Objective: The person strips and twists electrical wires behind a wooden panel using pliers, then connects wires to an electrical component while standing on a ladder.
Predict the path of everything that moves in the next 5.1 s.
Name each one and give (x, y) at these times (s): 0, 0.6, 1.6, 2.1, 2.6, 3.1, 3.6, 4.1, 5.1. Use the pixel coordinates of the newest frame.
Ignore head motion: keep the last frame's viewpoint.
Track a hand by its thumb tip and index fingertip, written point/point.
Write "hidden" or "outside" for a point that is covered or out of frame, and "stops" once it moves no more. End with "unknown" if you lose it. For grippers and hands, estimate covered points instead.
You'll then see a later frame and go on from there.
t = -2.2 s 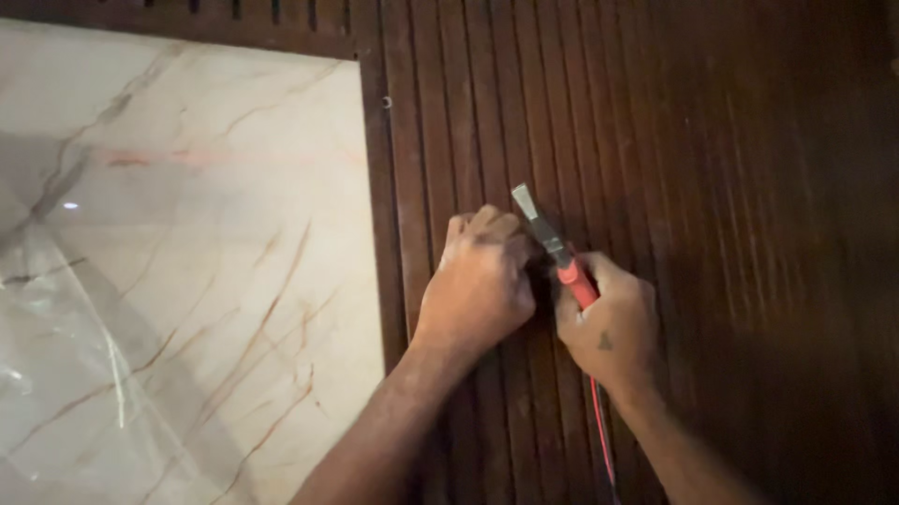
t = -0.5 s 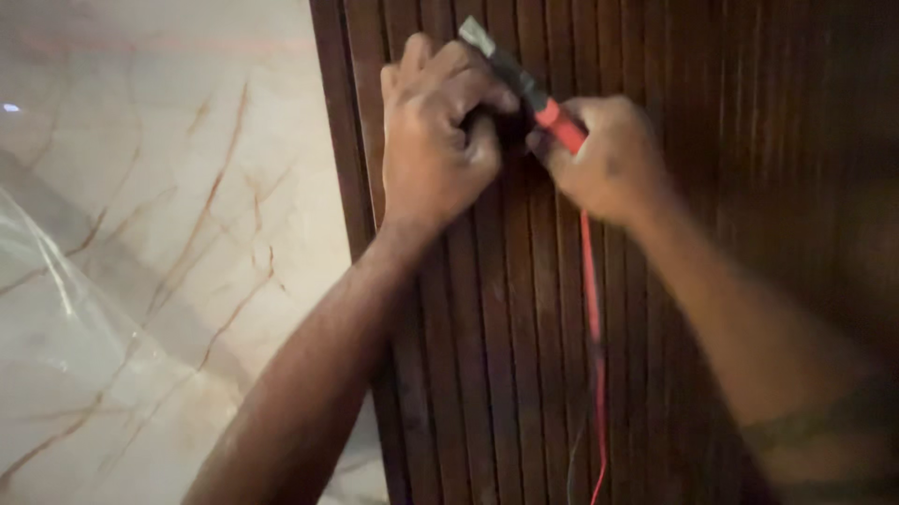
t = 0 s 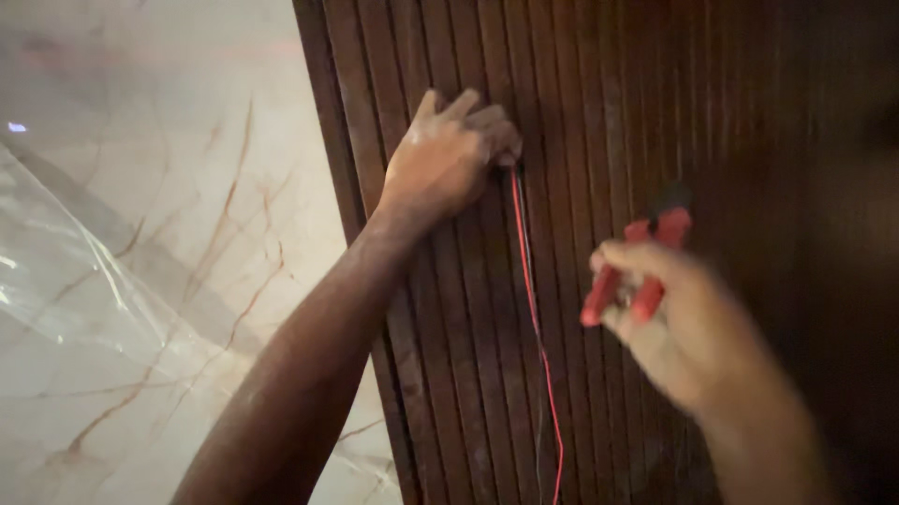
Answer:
red-handled pliers: (655, 236) (525, 242) (519, 247) (516, 254) (519, 253) (529, 258) (578, 297) (466, 295) (509, 258)
red and black wire pair: (515, 189) (516, 169) (502, 205) (500, 206) (499, 207) (501, 219) (490, 229) (485, 221) (522, 189)
left hand: (507, 141)/(514, 143) (535, 133)/(515, 118) (530, 168)/(514, 159) (527, 160)/(511, 152) (527, 163)/(509, 154) (530, 192)/(508, 171) (538, 170)/(512, 164) (532, 161)/(511, 155) (518, 192)/(509, 174)
right hand: (628, 253)/(623, 250) (509, 279)/(486, 280) (496, 275)/(482, 276) (486, 276)/(471, 280) (491, 267)/(471, 272) (504, 268)/(489, 282) (542, 302)/(513, 314) (445, 315)/(424, 316) (489, 269)/(472, 277)

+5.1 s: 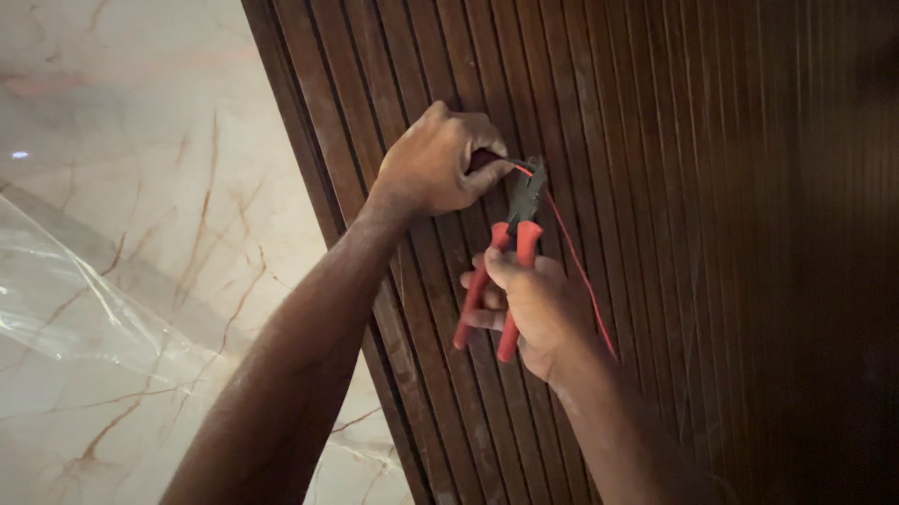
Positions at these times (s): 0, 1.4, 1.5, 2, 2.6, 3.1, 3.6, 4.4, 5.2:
red-handled pliers: (514, 238) (522, 234) (521, 234) (533, 236) (540, 231) (545, 231) (556, 229) (562, 206) (577, 195)
red and black wire pair: (521, 167) (528, 164) (526, 165) (538, 160) (549, 160) (544, 160) (541, 119) (549, 137) (540, 139)
left hand: (518, 171)/(507, 153) (524, 164)/(514, 146) (525, 166)/(516, 148) (538, 151)/(529, 144) (545, 158)/(545, 147) (541, 157)/(536, 142) (534, 126)/(521, 109) (535, 147)/(537, 132) (589, 184)/(537, 141)
right hand: (495, 251)/(479, 260) (500, 242)/(485, 256) (501, 237)/(483, 253) (524, 232)/(496, 265) (524, 235)/(506, 246) (529, 214)/(511, 251) (534, 254)/(528, 258) (537, 215)/(540, 213) (560, 216)/(554, 233)

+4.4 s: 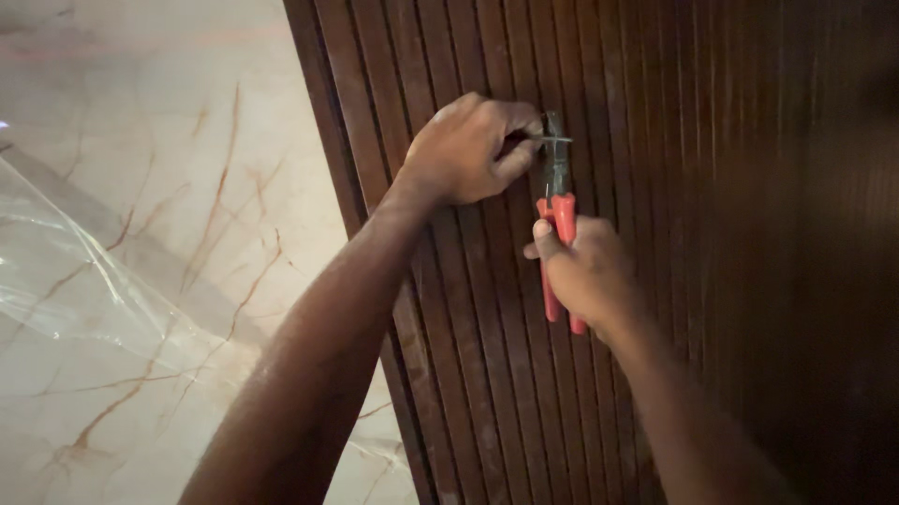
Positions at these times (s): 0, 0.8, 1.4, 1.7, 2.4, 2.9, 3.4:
red-handled pliers: (558, 209) (573, 198) (612, 179) (620, 186) (583, 182) (574, 178) (598, 193)
red and black wire pair: (549, 139) (540, 141) (537, 128) (550, 132) (540, 149) (544, 158) (551, 137)
left hand: (535, 148)/(537, 133) (586, 189)/(537, 143) (540, 119)/(536, 119) (553, 114)/(542, 114) (558, 106)/(553, 109) (554, 122)/(558, 125) (596, 189)/(570, 129)
right hand: (533, 216)/(535, 214) (555, 219)/(548, 235) (598, 165)/(547, 196) (582, 211)/(574, 198) (569, 214)/(569, 223) (561, 200)/(576, 223) (585, 210)/(587, 222)

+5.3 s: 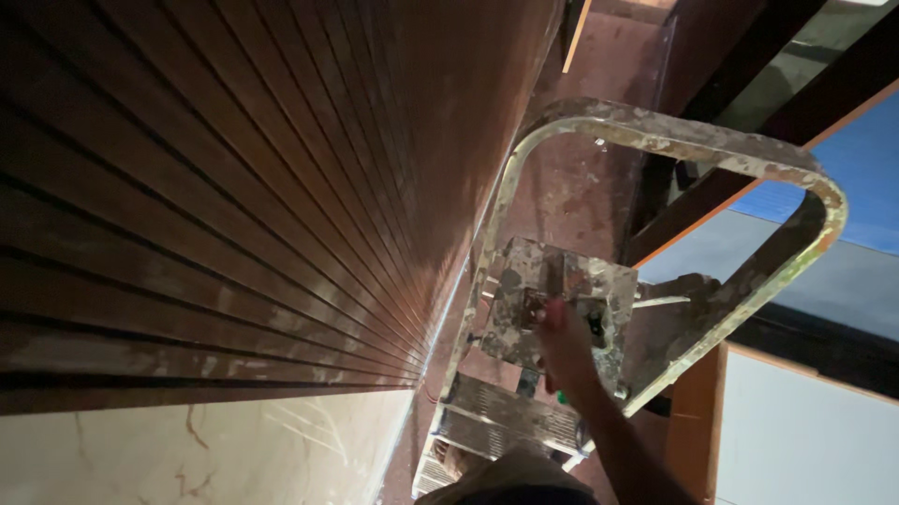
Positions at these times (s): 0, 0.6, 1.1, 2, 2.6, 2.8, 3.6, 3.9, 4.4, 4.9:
red-handled pliers: (553, 309) (573, 327) (540, 302) stops
small dark printed cardboard box: (531, 306) (527, 308) (489, 344) (541, 342) (517, 333) (509, 324) (520, 353) (506, 348) (511, 325) (526, 326)
small clear packet of screws: hidden hidden hidden hidden hidden hidden hidden (494, 336) (484, 319) (496, 326)
left hand: (263, 102)/outside (543, 317)/(546, 270) (512, 350)/(469, 337) (540, 357)/(513, 328) (504, 355)/(490, 287) (477, 334)/(466, 295) (502, 361)/(488, 318) (457, 314)/(449, 309) (496, 340)/(470, 323) (481, 314)/(490, 314)
right hand: (529, 308)/(539, 301) (570, 329)/(572, 317) (529, 307)/(533, 289) (568, 331)/(566, 295) (553, 285)/(528, 282) (546, 274)/(520, 278) (536, 283)/(496, 305) (530, 295)/(488, 300) (531, 278)/(495, 278) (542, 287)/(530, 278)

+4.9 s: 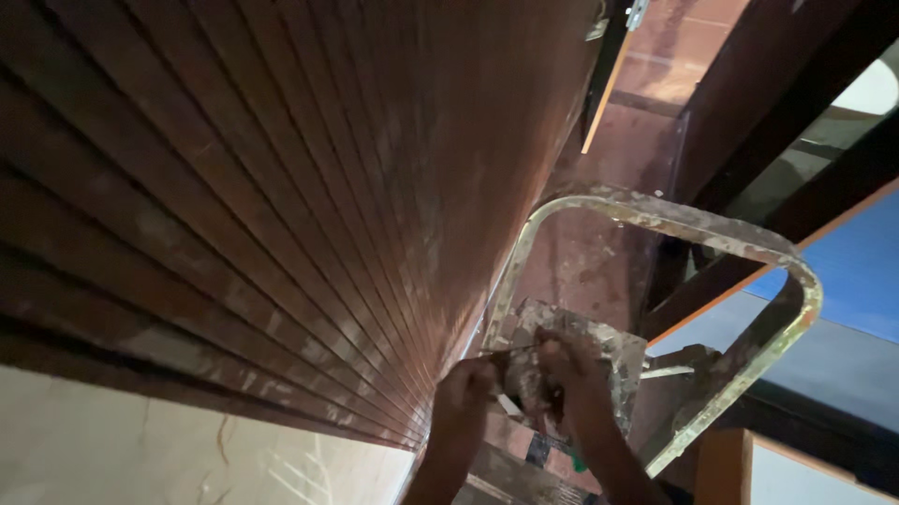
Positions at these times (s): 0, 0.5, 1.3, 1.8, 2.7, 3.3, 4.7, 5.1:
small dark printed cardboard box: (534, 382) (665, 393) (565, 364) (517, 359) (510, 367) (479, 394) (618, 343) (616, 343)
black round spotlight with lead: hidden hidden hidden hidden (458, 376) (435, 416) (458, 432) (483, 400)
translucent plastic wrapper: hidden hidden hidden hidden (447, 377) (428, 417) (452, 431) (471, 399)
left hand: (491, 366)/(499, 367) (538, 369)/(544, 365) (546, 403)/(533, 366) (486, 373)/(495, 394) (429, 371)/(442, 365) (389, 367)/(412, 377) (451, 408)/(460, 409) (431, 390)/(455, 388)
right hand: (551, 345)/(540, 336) (716, 380)/(682, 371) (608, 334)/(571, 326) (562, 329)/(531, 325) (544, 325)/(519, 322) (498, 353)/(492, 346) (584, 321)/(594, 305) (481, 386)/(467, 361)

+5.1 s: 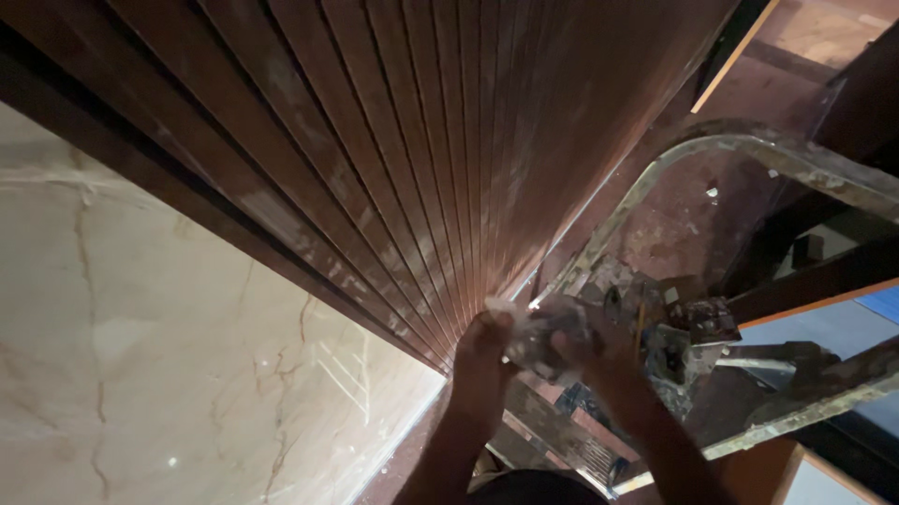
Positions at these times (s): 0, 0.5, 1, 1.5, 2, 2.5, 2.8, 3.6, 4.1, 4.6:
black round spotlight with lead: (545, 342) (512, 348) (505, 341) (510, 335) (501, 350) (492, 351) (539, 389) (557, 404) (566, 416) (565, 425)
translucent plastic wrapper: (539, 338) (555, 343) (481, 189) (472, 370) stops
left hand: (493, 321)/(516, 325) (480, 314)/(523, 319) (473, 323)/(510, 313) (471, 313)/(504, 299) (472, 311)/(501, 325) (474, 313)/(500, 327) (541, 353)/(559, 359) (555, 369)/(558, 378) (564, 387)/(571, 393) (566, 395)/(569, 400)
right hand: (551, 328)/(537, 301) (592, 302)/(591, 326) (541, 273)/(559, 221) (548, 346)/(544, 322) (549, 363)/(538, 330) (568, 365)/(554, 352) (580, 298)/(584, 285) (571, 330)/(563, 335) (579, 332)/(571, 348) (577, 340)/(568, 354)

